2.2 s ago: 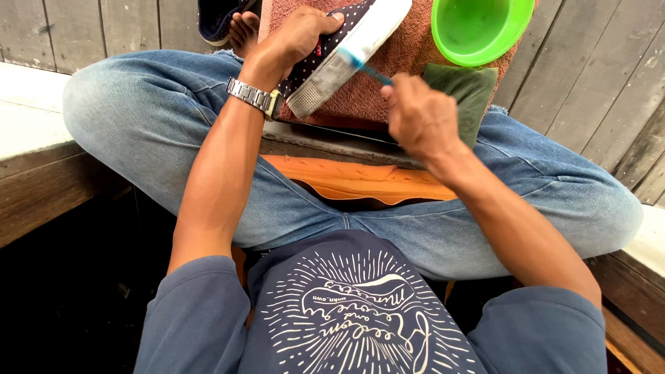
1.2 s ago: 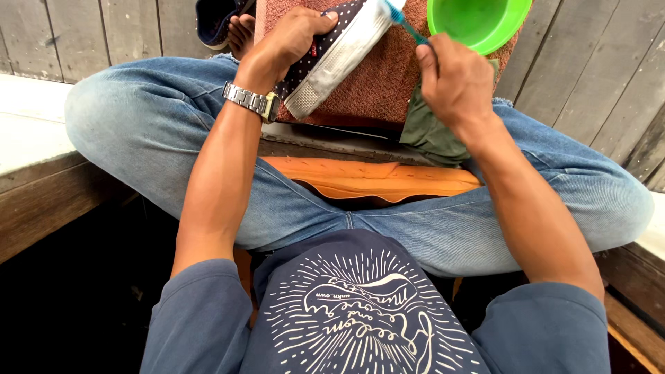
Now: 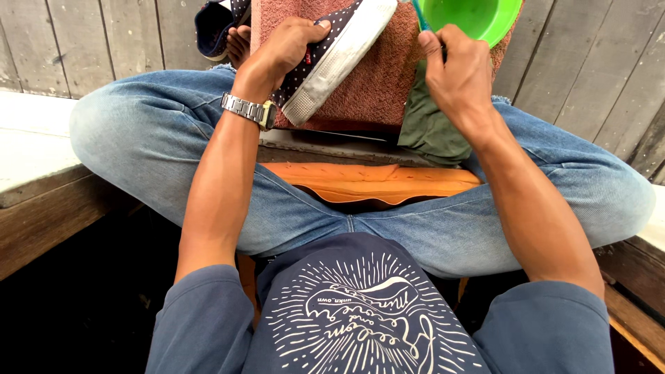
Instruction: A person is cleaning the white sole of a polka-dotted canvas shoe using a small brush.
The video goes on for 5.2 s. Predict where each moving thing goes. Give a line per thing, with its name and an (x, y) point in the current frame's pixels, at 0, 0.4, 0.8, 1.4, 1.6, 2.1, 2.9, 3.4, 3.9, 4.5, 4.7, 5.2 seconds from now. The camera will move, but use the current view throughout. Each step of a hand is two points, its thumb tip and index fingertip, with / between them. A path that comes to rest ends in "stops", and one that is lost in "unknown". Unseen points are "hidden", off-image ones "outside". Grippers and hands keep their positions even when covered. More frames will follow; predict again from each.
blue toothbrush: (424, 23) (413, 30) (427, 24) (415, 35) (392, 61) (397, 53) (382, 67) (359, 106) (375, 86) (369, 89) (356, 111) (369, 85)
left hand: (332, 24)/(320, 47) (331, 22)/(311, 42) (331, 23)/(314, 44) (332, 23)/(312, 44) (334, 24)/(313, 44) (331, 20)/(322, 42) (326, 24)/(321, 32) (320, 34)/(319, 39) (313, 41)/(314, 48) (317, 36)/(317, 43) (318, 31)/(317, 40) (321, 29)/(319, 39)
right hand: (423, 31)/(439, 57) (414, 38)/(435, 55) (426, 32)/(440, 55) (419, 44)/(440, 59) (397, 71)/(417, 80) (403, 64)/(420, 71) (388, 76)/(408, 85) (368, 113)/(383, 111) (381, 98)/(398, 99) (379, 96)/(397, 105) (364, 119)/(384, 120) (381, 91)/(399, 100)

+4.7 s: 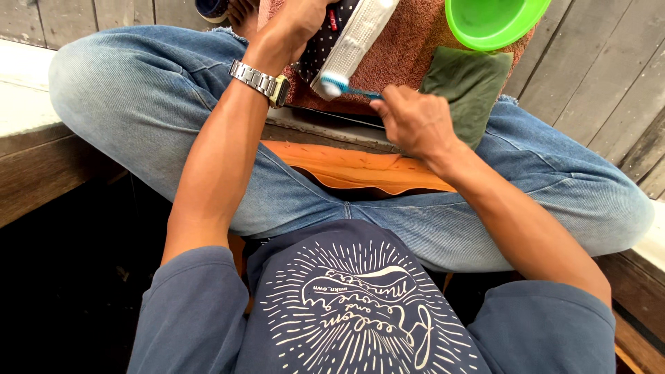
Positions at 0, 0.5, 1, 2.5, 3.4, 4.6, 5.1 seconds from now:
blue toothbrush: (365, 93) (382, 67) (372, 74) (355, 117) (386, 65) (366, 89) (403, 43)
left hand: (331, 2)/(329, 12) (335, 1)/(332, 11) outside/(336, 4) unknown
right hand: (373, 103)/(393, 106) (393, 76)/(411, 87) (380, 82)/(401, 95) (366, 122)/(380, 123) (389, 79)/(407, 90) (375, 97)/(395, 101) (412, 54)/(431, 67)

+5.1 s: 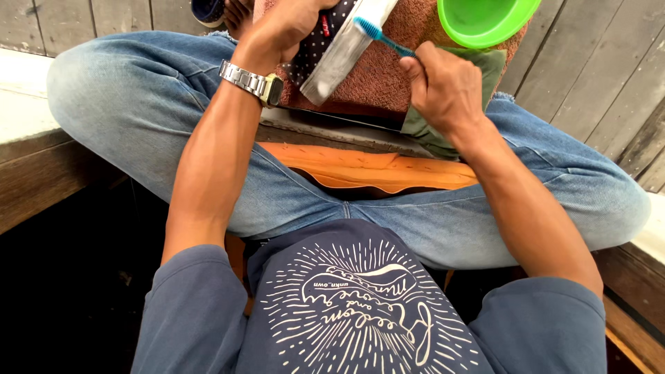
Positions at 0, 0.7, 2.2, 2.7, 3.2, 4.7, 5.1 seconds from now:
blue toothbrush: (396, 47) (395, 45) (395, 53) (387, 57) (378, 65) (389, 55) (393, 51)
left hand: outside/(332, 15) (342, 8)/(338, 22) (342, 4)/(333, 11) (343, 12)/(331, 20) (341, 8)/(338, 23) (342, 15)/(319, 18) (338, 15)/(319, 17)
right hand: (405, 58)/(424, 70) (403, 56)/(423, 68) (400, 66)/(419, 77) (395, 68)/(415, 81) (387, 75)/(405, 87) (397, 67)/(417, 77) (400, 61)/(418, 76)

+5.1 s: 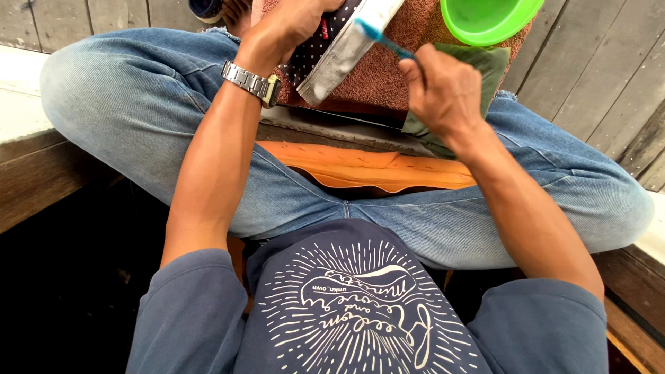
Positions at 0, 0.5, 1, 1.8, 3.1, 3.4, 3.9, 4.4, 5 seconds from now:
polka-dot canvas shoe: (342, 35) (345, 29) (354, 22) (327, 42) stops
blue toothbrush: (396, 49) (386, 62) (424, 25) (400, 62) (402, 55) (404, 54) (400, 58) (408, 54) (402, 58)
left hand: (339, 12)/(320, 13) outside/(344, 8) outside/(340, 25) outside/(301, 11) outside/(297, 11) stops
right hand: (404, 59)/(422, 74) (395, 72)/(415, 80) (433, 40)/(451, 53) (405, 77)/(409, 95) (408, 66)/(414, 89) stops

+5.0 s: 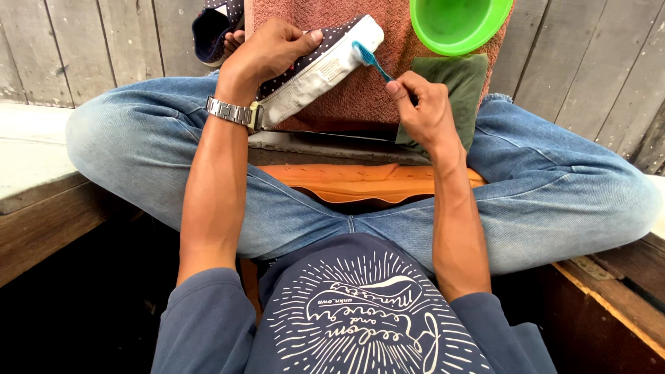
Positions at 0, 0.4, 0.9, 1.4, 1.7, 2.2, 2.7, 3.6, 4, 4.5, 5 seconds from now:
blue toothbrush: (383, 74) (393, 68) (400, 58) (395, 62) (395, 62) (405, 54) (401, 60) (391, 62) (397, 57) stops
left hand: (323, 33)/(283, 48) (315, 42)/(281, 60) (317, 46)/(287, 58) stops
right hand: (390, 83)/(397, 99) (397, 75)/(404, 96) (404, 70)/(416, 95) (399, 71)/(409, 93) (398, 71)/(408, 94) (407, 66)/(405, 89) (403, 66)/(400, 92) (396, 71)/(403, 96) (401, 67)/(419, 95) (399, 67)/(407, 92) (399, 67)/(407, 92)

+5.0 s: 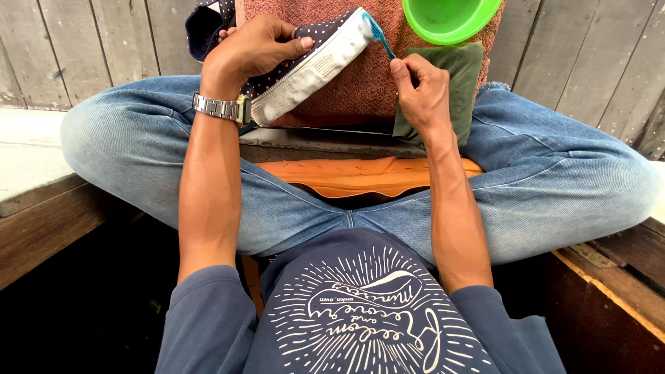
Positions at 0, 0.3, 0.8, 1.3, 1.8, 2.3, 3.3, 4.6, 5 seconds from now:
blue toothbrush: (390, 51) (384, 57) (384, 57) (384, 58) (385, 56) (389, 53) (388, 56) (379, 65) (385, 59)
right hand: (394, 59)/(402, 84) (388, 63)/(402, 87) (387, 64)/(399, 88) (386, 66)/(394, 87) (388, 64)/(398, 86) (393, 63)/(404, 85) (392, 64)/(403, 87) (384, 73)/(395, 91) (389, 67)/(399, 86)

